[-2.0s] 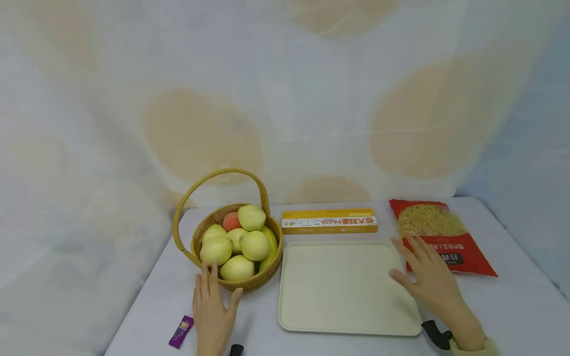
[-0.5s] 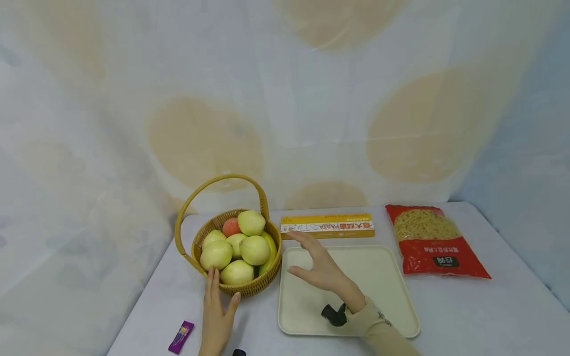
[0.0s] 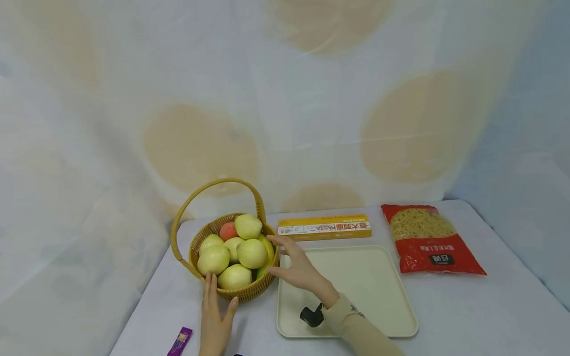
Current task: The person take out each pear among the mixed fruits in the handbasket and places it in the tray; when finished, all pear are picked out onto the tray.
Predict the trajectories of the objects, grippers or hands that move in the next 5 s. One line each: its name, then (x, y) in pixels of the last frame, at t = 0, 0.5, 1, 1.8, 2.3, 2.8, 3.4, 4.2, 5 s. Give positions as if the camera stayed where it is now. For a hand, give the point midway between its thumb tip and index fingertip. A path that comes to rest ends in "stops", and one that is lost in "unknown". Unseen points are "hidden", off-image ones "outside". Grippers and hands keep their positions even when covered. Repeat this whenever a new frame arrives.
pale yellow-green pear: (251, 253) (251, 253) (250, 252) (251, 250) (277, 238) (294, 245) (293, 254) stops
right hand: (269, 252) (254, 249) (245, 246) (247, 244) (276, 231) (293, 237) (292, 251) (282, 237) (250, 245)

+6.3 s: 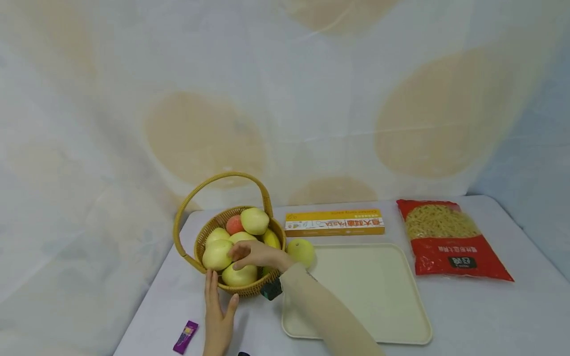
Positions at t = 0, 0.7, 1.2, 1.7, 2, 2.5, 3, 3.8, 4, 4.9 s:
pale yellow-green pear: (240, 274) (239, 272) (237, 269) (261, 242) (285, 230) (316, 234) (328, 244) (329, 251) (330, 256) (330, 256)
right hand: (233, 262) (236, 266) (231, 263) (257, 231) (284, 219) (318, 223) (327, 233) (326, 239) (326, 234) (295, 225)

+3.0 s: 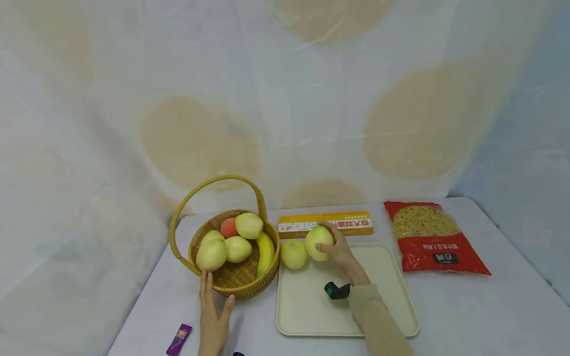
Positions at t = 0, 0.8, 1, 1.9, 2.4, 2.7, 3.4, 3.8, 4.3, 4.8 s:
pale yellow-green pear: (320, 243) (321, 249) (322, 255) stops
right hand: (318, 234) (318, 240) (318, 234) (288, 225) (270, 231) (259, 235) (235, 242) (228, 241) (218, 247) (213, 255)

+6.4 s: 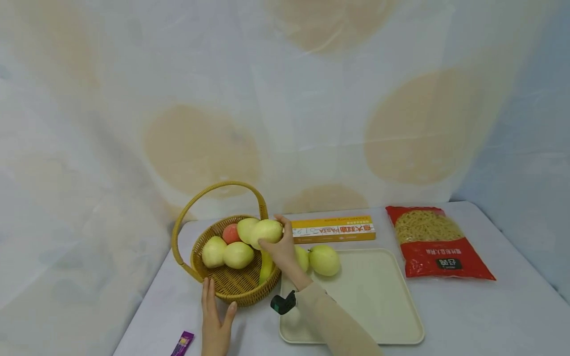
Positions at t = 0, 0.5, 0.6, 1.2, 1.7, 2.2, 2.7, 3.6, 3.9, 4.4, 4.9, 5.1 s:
pale yellow-green pear: (266, 234) (287, 219) (295, 216) (346, 230) (357, 242) (355, 248) (352, 253) stops
right hand: (269, 228) (289, 214) (300, 211) (351, 223) (362, 233) (359, 239) (352, 243) (361, 233) (344, 229) (306, 229) (272, 238) (259, 241)

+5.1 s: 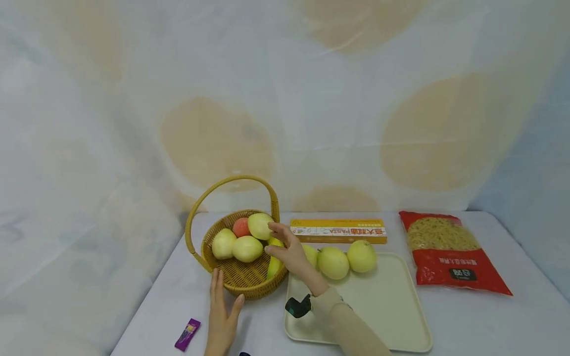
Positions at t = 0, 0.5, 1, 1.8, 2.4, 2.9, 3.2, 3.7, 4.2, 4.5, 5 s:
pale yellow-green pear: (248, 248) (248, 248) (248, 248) (246, 252) (236, 269) (234, 254) (244, 243) (267, 231) (303, 217) (320, 216) (342, 216)
right hand: (269, 236) (257, 238) (250, 240) (242, 245) (233, 267) (231, 251) (243, 239) (268, 224) (304, 212) (322, 211) (344, 211)

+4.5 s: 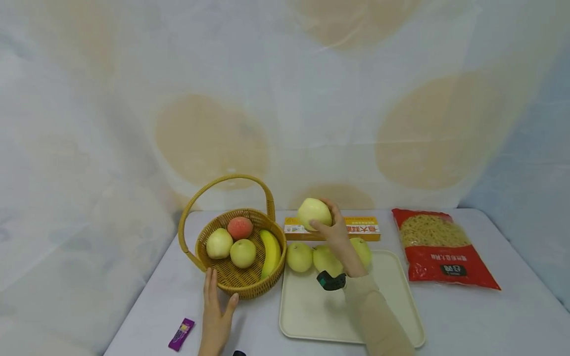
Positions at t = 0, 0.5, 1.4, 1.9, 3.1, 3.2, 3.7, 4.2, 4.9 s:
pale yellow-green pear: (314, 215) (337, 215) (383, 228) (395, 246) (387, 257) stops
right hand: (316, 210) (338, 209) (384, 221) (396, 238) (397, 242) (401, 238) (344, 239) (285, 236) (245, 238)

